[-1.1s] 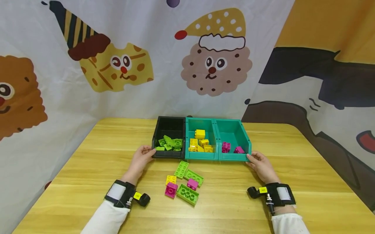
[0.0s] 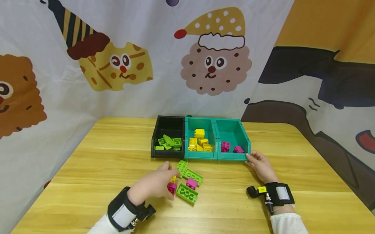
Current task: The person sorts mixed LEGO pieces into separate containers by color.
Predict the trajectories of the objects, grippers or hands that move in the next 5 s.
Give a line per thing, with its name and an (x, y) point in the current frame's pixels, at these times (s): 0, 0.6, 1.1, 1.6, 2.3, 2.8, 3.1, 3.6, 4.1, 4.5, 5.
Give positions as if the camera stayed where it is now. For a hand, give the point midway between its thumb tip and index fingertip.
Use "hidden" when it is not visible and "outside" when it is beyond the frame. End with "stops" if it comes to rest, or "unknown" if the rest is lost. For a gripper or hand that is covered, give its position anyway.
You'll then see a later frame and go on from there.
magenta square brick: (172, 188) (173, 189) (170, 186) (172, 176) (196, 155) (222, 130) (228, 123) (234, 135) hidden hidden hidden
left hand: (179, 190) (174, 190) (171, 187) (174, 179) (198, 158) (223, 133) (231, 125) (237, 138) (237, 148) (234, 150) (238, 153)

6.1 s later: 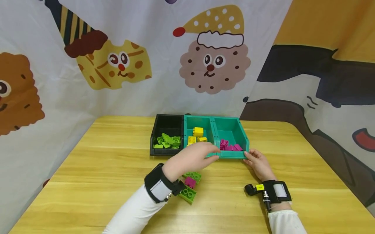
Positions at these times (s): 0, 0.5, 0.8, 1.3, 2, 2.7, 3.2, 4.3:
left hand: (222, 157) (203, 159) (190, 159) (178, 167) (175, 178) (172, 181) stops

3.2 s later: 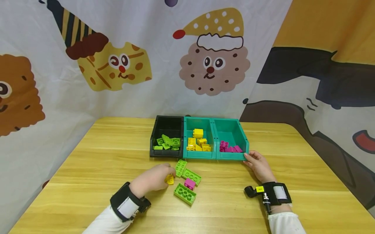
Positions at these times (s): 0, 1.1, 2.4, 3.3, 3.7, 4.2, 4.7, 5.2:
yellow square brick: (170, 179) (170, 179) (183, 162) (192, 137) (197, 140) hidden hidden hidden
left hand: (172, 182) (171, 183) (187, 163) (195, 137) (200, 140) (202, 139) (203, 142) (207, 143)

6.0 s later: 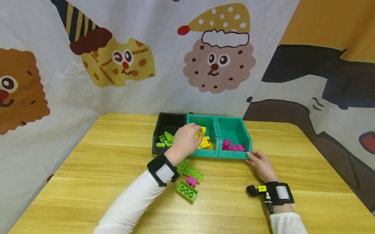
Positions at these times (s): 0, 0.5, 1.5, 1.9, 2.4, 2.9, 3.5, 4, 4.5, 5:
left hand: (206, 134) (195, 136) (188, 162) (192, 172) (190, 188) (189, 188) (187, 190) (186, 192) unknown

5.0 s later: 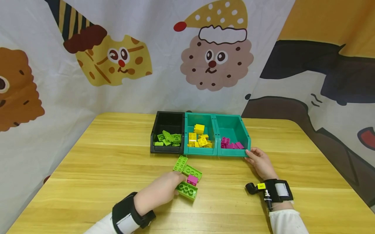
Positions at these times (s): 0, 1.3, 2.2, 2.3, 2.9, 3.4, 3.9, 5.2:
long lime green brick: (186, 190) (176, 147) (171, 132) (171, 130) (170, 130) (171, 131) (172, 130) (167, 127)
left hand: (183, 187) (172, 149) (168, 134) (168, 132) (169, 130) (169, 130) (171, 127) (179, 136)

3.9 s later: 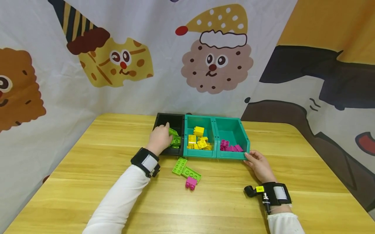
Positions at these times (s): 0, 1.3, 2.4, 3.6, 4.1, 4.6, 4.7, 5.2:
left hand: (171, 129) (179, 138) (190, 156) (198, 182) (199, 186) stops

